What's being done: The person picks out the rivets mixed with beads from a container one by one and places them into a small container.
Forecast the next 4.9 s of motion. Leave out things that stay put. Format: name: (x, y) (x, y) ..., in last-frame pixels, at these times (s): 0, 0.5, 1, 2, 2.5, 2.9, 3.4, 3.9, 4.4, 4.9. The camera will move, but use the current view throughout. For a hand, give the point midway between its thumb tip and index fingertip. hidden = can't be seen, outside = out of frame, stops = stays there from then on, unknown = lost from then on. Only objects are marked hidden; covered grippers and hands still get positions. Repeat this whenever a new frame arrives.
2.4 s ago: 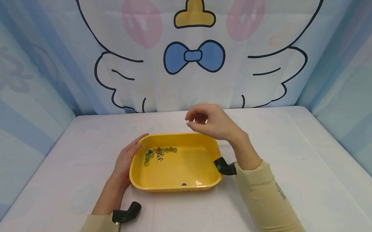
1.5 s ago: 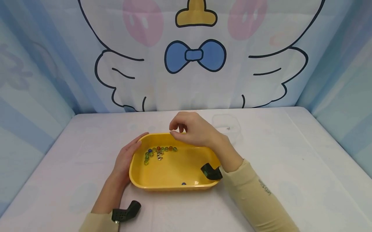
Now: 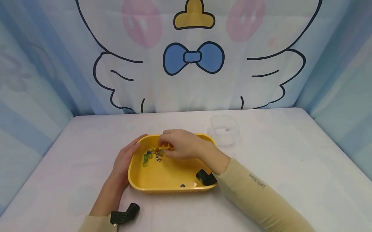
small silver rivet: (160, 159) (160, 159) (160, 159) hidden hidden (159, 156) (159, 155) (160, 154) (165, 149) (168, 143)
right hand: (164, 149) (162, 154) (162, 156) (161, 162) (164, 163) (167, 162) (167, 160) (167, 155) (168, 150) (170, 144)

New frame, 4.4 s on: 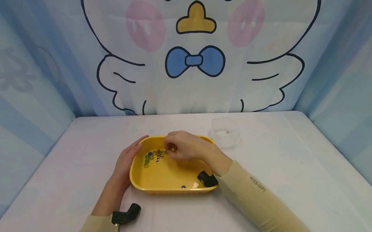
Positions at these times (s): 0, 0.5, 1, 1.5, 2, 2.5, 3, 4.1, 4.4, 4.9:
small silver rivet: (166, 150) (169, 144) (172, 140) (180, 132) (194, 125) (205, 122) (214, 121) (220, 123) hidden hidden
right hand: (169, 151) (172, 145) (175, 141) (183, 133) (197, 127) (208, 124) (217, 123) (223, 124) (222, 122) (220, 122)

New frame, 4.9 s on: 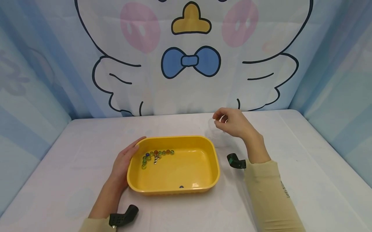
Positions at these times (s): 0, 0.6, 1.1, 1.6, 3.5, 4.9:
right hand: (216, 121) (208, 122) (200, 122) (189, 128) (171, 143) (164, 157)

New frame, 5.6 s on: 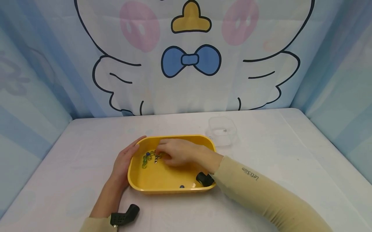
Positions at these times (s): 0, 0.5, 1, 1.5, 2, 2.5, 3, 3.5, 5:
small silver rivet: hidden hidden hidden hidden hidden (159, 157) (159, 156) (161, 154) (168, 144)
right hand: (161, 157) (161, 159) (163, 161) (165, 163) (167, 163) (168, 163) (167, 161) (166, 159) (171, 145)

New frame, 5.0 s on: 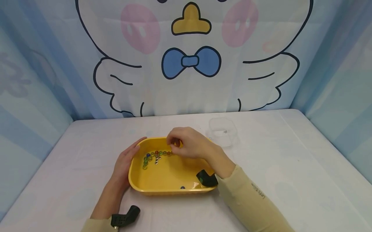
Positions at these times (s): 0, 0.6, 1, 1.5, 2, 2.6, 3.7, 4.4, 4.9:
small silver rivet: (169, 145) (172, 139) (179, 134) (190, 127) (203, 124) (215, 124) hidden hidden hidden
right hand: (171, 146) (174, 139) (182, 134) (193, 128) (206, 125) (218, 125) (213, 122) (200, 124) (194, 125)

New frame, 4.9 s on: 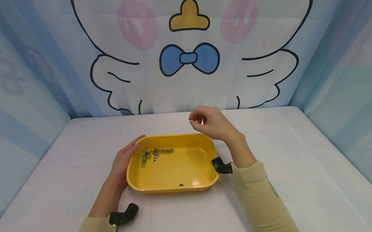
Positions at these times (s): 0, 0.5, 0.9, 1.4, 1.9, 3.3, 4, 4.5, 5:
right hand: (193, 123) (187, 124) (180, 128) (173, 133) (171, 137) (160, 154) (158, 158) (160, 160) (161, 162)

